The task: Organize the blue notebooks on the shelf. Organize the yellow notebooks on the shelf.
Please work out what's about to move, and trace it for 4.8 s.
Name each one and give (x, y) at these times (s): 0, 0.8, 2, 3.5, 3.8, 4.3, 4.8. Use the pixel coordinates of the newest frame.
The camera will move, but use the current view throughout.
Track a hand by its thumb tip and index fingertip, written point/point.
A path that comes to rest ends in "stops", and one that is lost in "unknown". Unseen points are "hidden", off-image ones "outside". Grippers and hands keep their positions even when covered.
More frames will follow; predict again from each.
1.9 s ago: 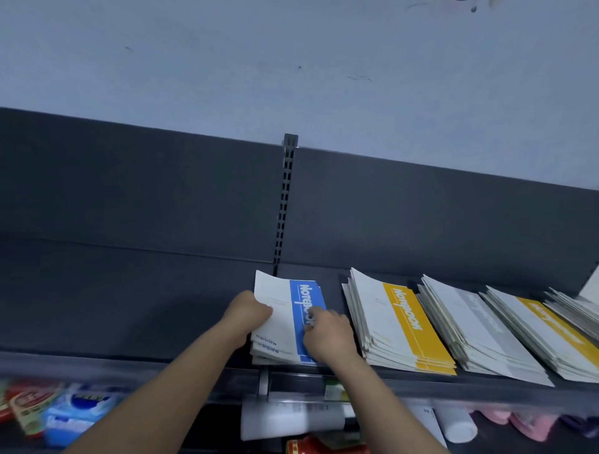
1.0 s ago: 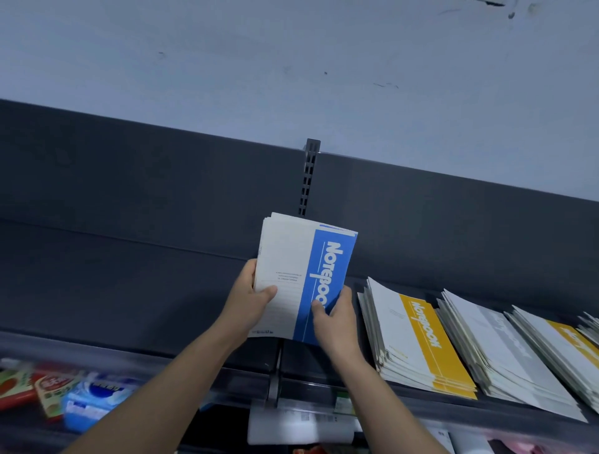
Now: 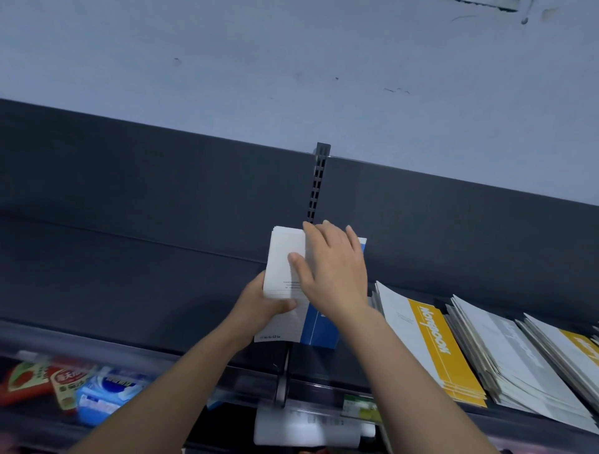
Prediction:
stack of blue-striped notebooks: (302, 294) (301, 278) (283, 322) stops
stack of yellow-striped notebooks: (428, 344) (428, 344) (428, 346) (463, 320) (454, 329) (447, 316) (414, 308)
left hand: (295, 302)/(294, 278) (282, 293)/(276, 275) (406, 314)/(378, 311) (432, 322)/(400, 281) (439, 316)/(406, 268) (445, 310)/(401, 266) (401, 314)/(374, 290)
right hand: (294, 249)/(310, 219) (324, 295)/(328, 285) (420, 329)/(433, 319) (459, 259)/(503, 214) (413, 274)/(420, 237) (484, 259)/(459, 266) (426, 322)/(432, 305)

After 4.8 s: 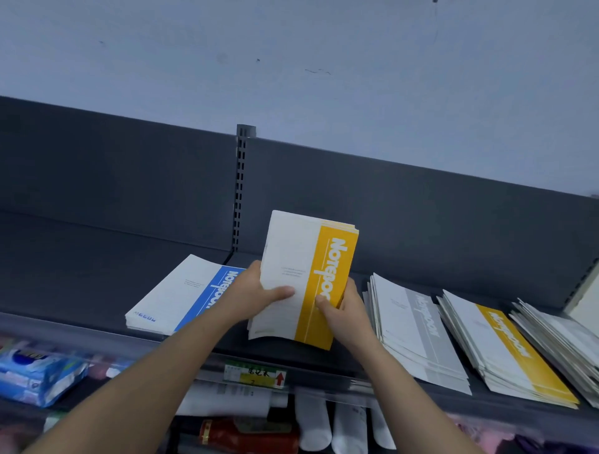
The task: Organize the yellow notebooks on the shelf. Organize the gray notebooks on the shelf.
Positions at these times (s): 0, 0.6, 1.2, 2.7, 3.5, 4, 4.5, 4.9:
stack of yellow-striped notebooks: (303, 279) (284, 306) (277, 302) stops
stack of gray-striped notebooks: (416, 332) (416, 332) (402, 330) (413, 287) (420, 293) (420, 291) (410, 291) (390, 315)
left hand: (293, 286)/(278, 264) (265, 283)/(255, 289) (362, 294)/(346, 293) (424, 291)/(394, 256) (420, 287)/(398, 252) (421, 290)/(395, 256) (400, 283)/(381, 273) (367, 297)/(356, 303)
right hand: (317, 293)/(328, 277) (304, 300)/(312, 318) (392, 289)/(406, 284) (414, 294)/(427, 276) (455, 221)/(478, 200) (443, 267)/(437, 260) (423, 288)/(428, 286) (404, 300)/(410, 308)

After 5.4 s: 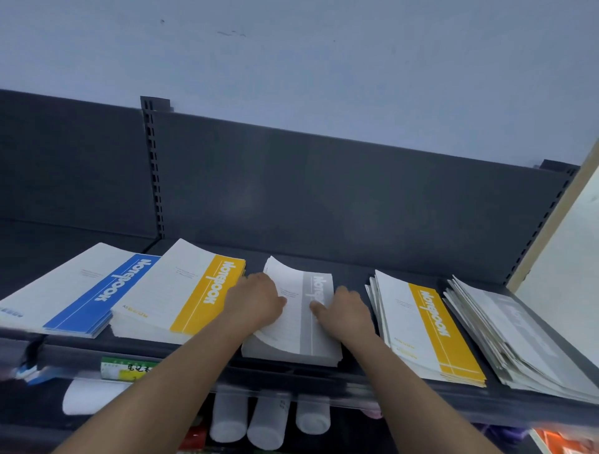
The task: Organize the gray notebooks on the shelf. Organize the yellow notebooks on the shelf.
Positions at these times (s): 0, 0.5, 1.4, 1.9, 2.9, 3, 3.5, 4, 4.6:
stack of gray-striped notebooks: (297, 312) (281, 307) stops
stack of yellow-striped notebooks: (421, 328) (440, 333) (483, 289) (481, 300) (475, 303) (470, 300) (451, 291) (430, 304) (411, 328)
left hand: (284, 292)/(263, 283) (405, 312)/(378, 296) (418, 297)/(399, 272) (443, 282)/(408, 242) (440, 257)/(428, 211) (434, 259)/(416, 200) (388, 293)/(383, 261) (372, 293)/(367, 290) (369, 313)/(360, 309)
right hand: (314, 297)/(335, 294) (417, 320)/(439, 313) (436, 280)/(451, 275) (453, 278)/(452, 261) (466, 248)/(455, 214) (466, 254)/(488, 221) (456, 304)/(449, 303) (451, 294)/(447, 305) (429, 315)/(432, 323)

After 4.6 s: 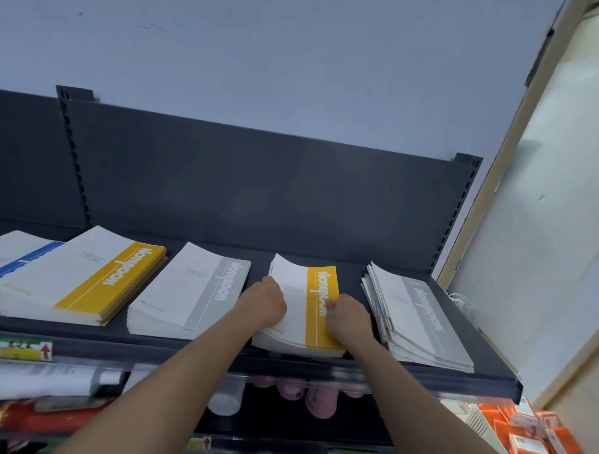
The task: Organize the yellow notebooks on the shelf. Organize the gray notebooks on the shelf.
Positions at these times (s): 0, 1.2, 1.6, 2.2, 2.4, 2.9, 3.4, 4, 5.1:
stack of gray-striped notebooks: (415, 316) (418, 318) (432, 320) (465, 286) (474, 294) (482, 305) (470, 291) (466, 293) (420, 321)
left hand: (271, 294)/(266, 292) (394, 301)/(376, 302) (406, 302)/(390, 301) (437, 286)/(409, 250) (448, 288)/(416, 246) (435, 290)/(418, 247) (449, 281)/(410, 238) (428, 277)/(397, 257) (380, 290)/(370, 300)
right hand: (330, 296)/(337, 304) (413, 311)/(427, 309) (415, 310)/(430, 305) (431, 281)/(451, 264) (454, 263)/(466, 252) (402, 244)/(401, 216) (498, 227)/(446, 243) (470, 280)/(456, 275) (419, 290)/(424, 301)

